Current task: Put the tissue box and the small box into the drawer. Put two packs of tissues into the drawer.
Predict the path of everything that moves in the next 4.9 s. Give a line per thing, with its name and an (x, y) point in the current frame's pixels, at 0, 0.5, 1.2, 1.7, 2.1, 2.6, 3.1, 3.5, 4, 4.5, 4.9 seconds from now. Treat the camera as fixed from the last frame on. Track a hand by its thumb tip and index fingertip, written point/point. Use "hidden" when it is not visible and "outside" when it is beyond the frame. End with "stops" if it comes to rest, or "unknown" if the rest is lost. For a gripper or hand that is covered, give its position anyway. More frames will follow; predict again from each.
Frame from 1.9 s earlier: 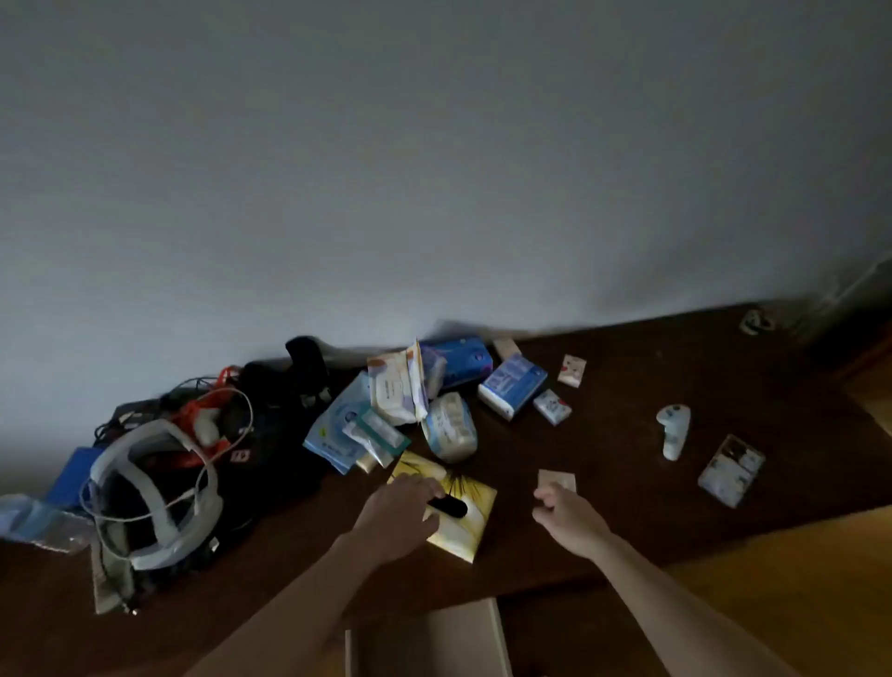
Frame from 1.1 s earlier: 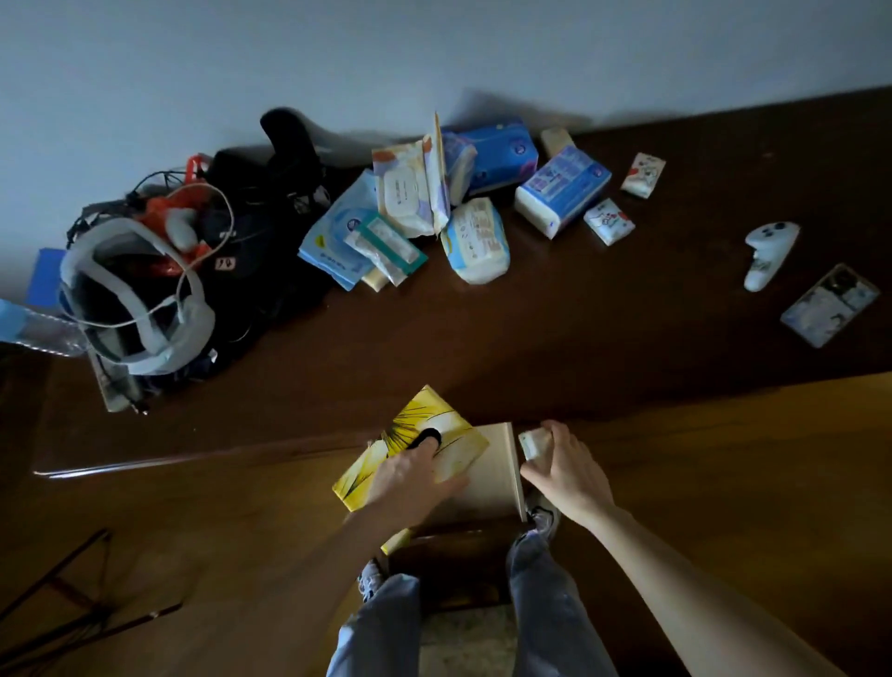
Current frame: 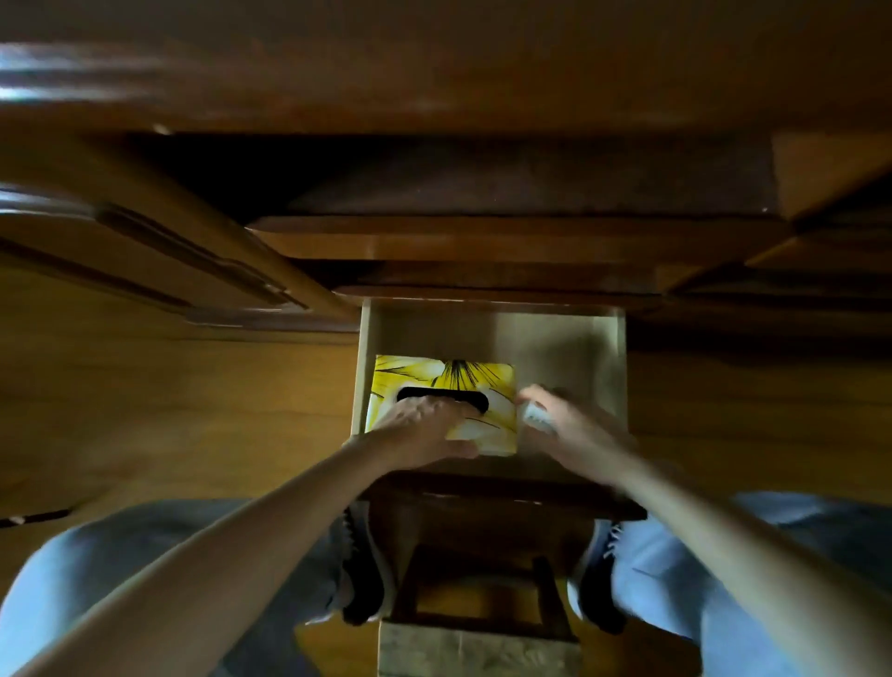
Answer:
yellow floral tissue box: (443, 405) (448, 439) (428, 451) stops
small white box: (537, 416) (530, 424) (493, 416) (488, 416) (444, 384) (391, 386) (401, 384) stops
left hand: (477, 446)/(475, 402) (482, 470)/(479, 426) (423, 450)/(436, 437) (387, 432)/(404, 398) (401, 436)/(358, 405) (400, 434)/(359, 401) (401, 434)/(360, 402) (388, 440)/(351, 386) (378, 217)/(410, 192) outside outside
right hand: (522, 425)/(512, 402) (511, 445)/(506, 406) (470, 441)/(478, 409) (455, 436)/(470, 403) (438, 388)/(450, 352) (390, 382)/(406, 354) (407, 385)/(412, 376) (461, 405)/(458, 387) (855, 230)/(784, 251) outside outside

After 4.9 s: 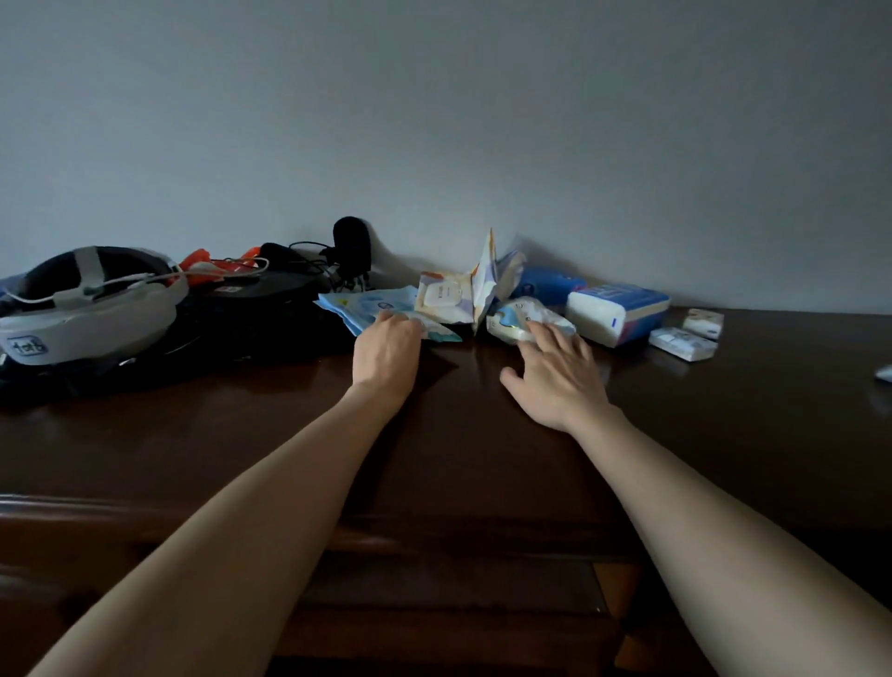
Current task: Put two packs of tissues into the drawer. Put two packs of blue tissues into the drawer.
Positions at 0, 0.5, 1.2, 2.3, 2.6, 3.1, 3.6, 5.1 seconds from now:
white and teal wipes pack: (426, 328) (297, 510) outside outside outside outside outside outside
pale yellow soft tissue pack: (528, 321) (509, 446) outside outside outside stops
blue tissue pack: (617, 314) (617, 314) hidden hidden hidden hidden hidden (593, 318)
left hand: (401, 336)/(410, 330) (230, 480)/(242, 486) outside outside outside outside outside (511, 352)/(503, 310)
right hand: (503, 365)/(520, 337) (581, 447)/(590, 443) outside outside outside outside outside (563, 304)/(604, 292)

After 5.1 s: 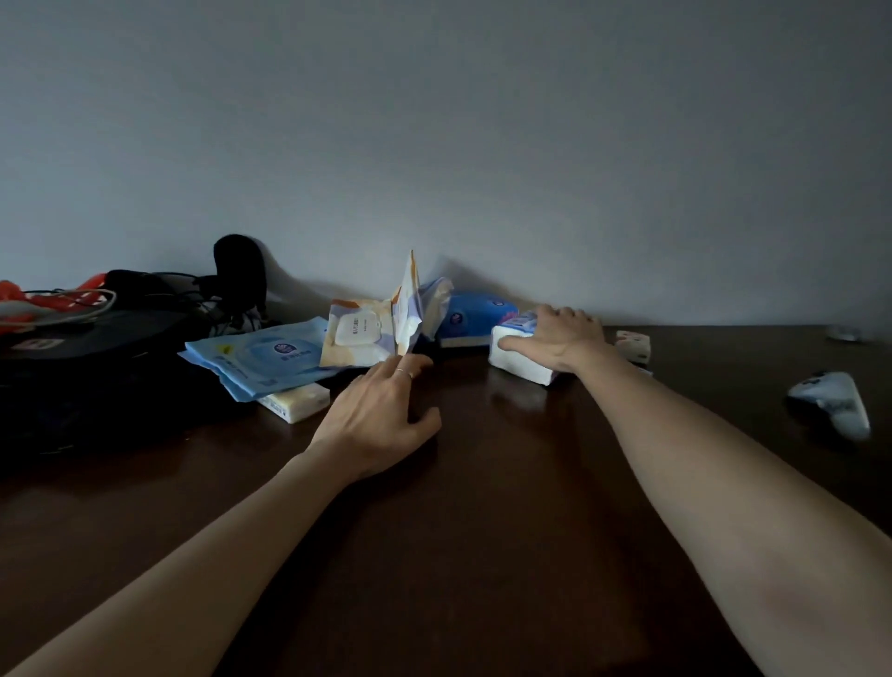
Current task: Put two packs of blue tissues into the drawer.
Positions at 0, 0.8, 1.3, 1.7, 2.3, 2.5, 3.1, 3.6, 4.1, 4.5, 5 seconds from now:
blue tissue pack: (527, 349) (428, 379) (427, 380) (397, 493) (359, 533) (389, 640) outside outside outside outside outside
blue tissue pack: (474, 320) (468, 315) (487, 353) (535, 507) outside outside outside outside outside outside outside
left hand: (442, 408)/(430, 354) (464, 375)/(440, 356) (461, 368)/(438, 362) (427, 461)/(408, 459) (426, 548)/(324, 438) outside/(367, 520) outside outside outside outside outside
right hand: (496, 338)/(536, 321) (465, 302)/(465, 283) (442, 333)/(458, 321) (463, 460)/(465, 421) outside/(544, 511) outside/(616, 560) outside outside outside outside outside

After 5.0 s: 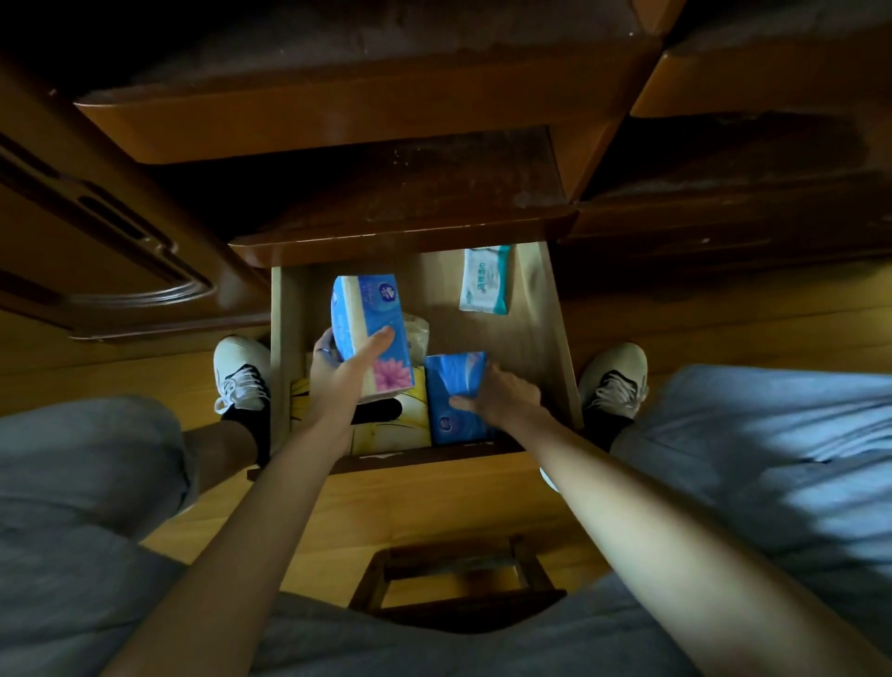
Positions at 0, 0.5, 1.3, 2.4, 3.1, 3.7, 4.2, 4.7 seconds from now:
blue tissue pack: (372, 335) (361, 334) (513, 367) (472, 363) (501, 364) (520, 387) stops
blue tissue pack: (459, 398) (454, 403) (420, 433) (420, 433) (420, 433) (428, 414) (420, 407) (431, 374)
left hand: (390, 335)/(349, 330) (386, 337)/(339, 322) (432, 400)/(422, 375) (435, 326)/(451, 343) (450, 416)/(454, 372) (453, 411)/(455, 368) (449, 415)/(451, 371) (448, 392)/(448, 361)
right hand: (450, 399)/(480, 369) (443, 406)/(480, 351) (482, 357)/(500, 314) (476, 347)/(486, 310) (502, 357)/(485, 312) (522, 392)/(516, 351) (496, 378)/(505, 342) (485, 366)/(494, 343)

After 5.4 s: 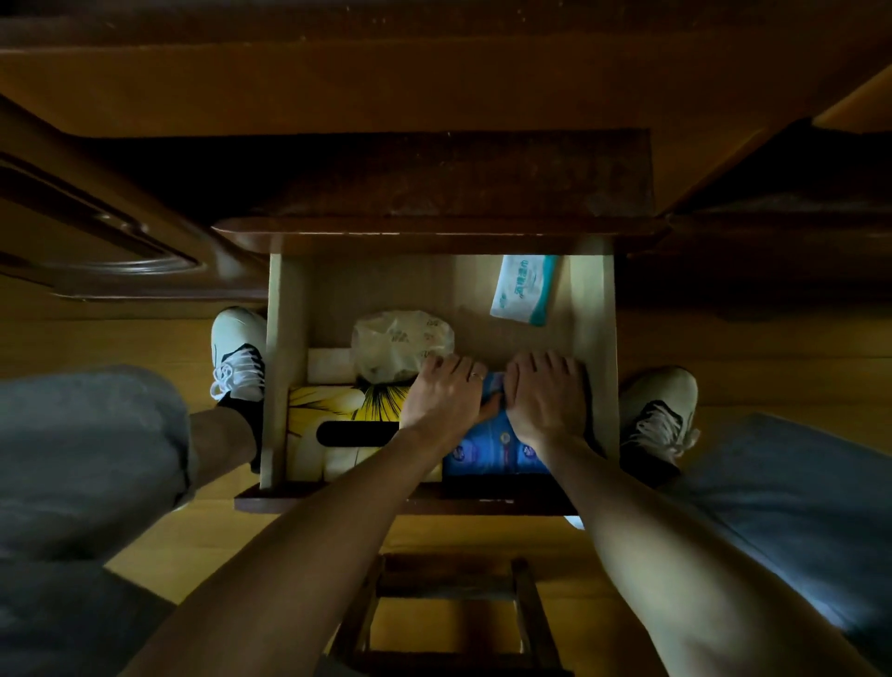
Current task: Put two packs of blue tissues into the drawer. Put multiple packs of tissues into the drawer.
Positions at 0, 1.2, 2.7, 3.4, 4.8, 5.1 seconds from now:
blue tissue pack: (475, 433) hidden hidden (476, 464) stops
flat light blue wipes packs: hidden hidden hidden (600, 521) (227, 389) (252, 388)
cream and purple wipes packs: hidden hidden hidden outside (381, 496) (297, 452)

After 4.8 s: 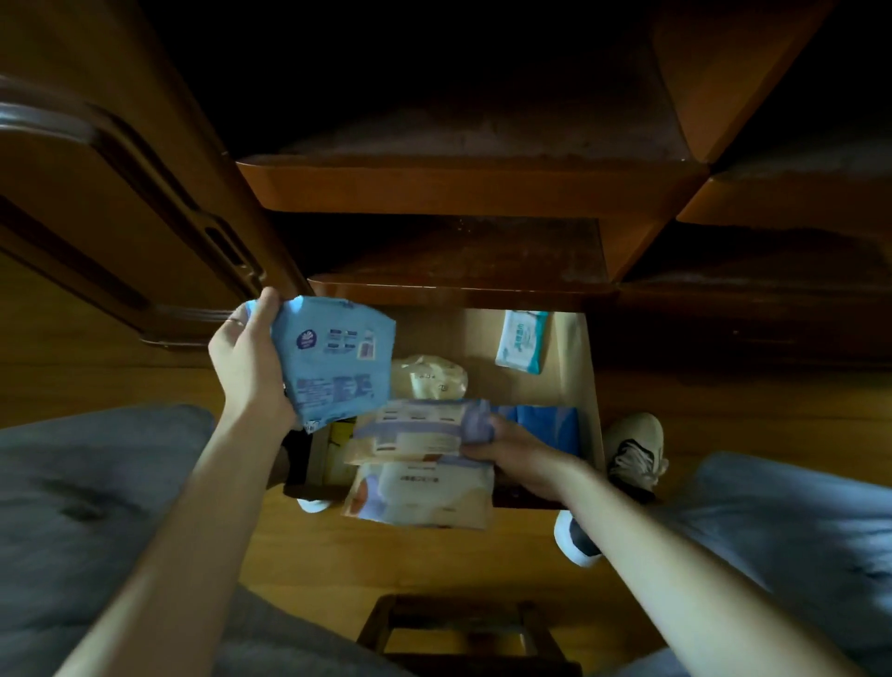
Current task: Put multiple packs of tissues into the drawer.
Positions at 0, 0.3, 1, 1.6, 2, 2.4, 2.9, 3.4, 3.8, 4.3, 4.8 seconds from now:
white and teal wipes pack: (523, 341) (523, 341) (523, 341) (523, 341) (522, 337) (520, 337) (518, 336) (494, 394) (478, 392) (522, 350) (538, 372)
flat light blue wipes packs: (332, 359) (348, 358) (386, 357) (433, 340) (457, 411) (457, 421) (453, 421) (467, 364) (469, 373) (521, 362) (537, 361)
cream and purple wipes packs: (421, 461) (357, 433) (352, 396) stops
right hand: (450, 446)/(451, 426) (378, 449)/(388, 422) (470, 375)/(475, 379) (488, 337)/(494, 334) (505, 357)/(531, 350) unknown

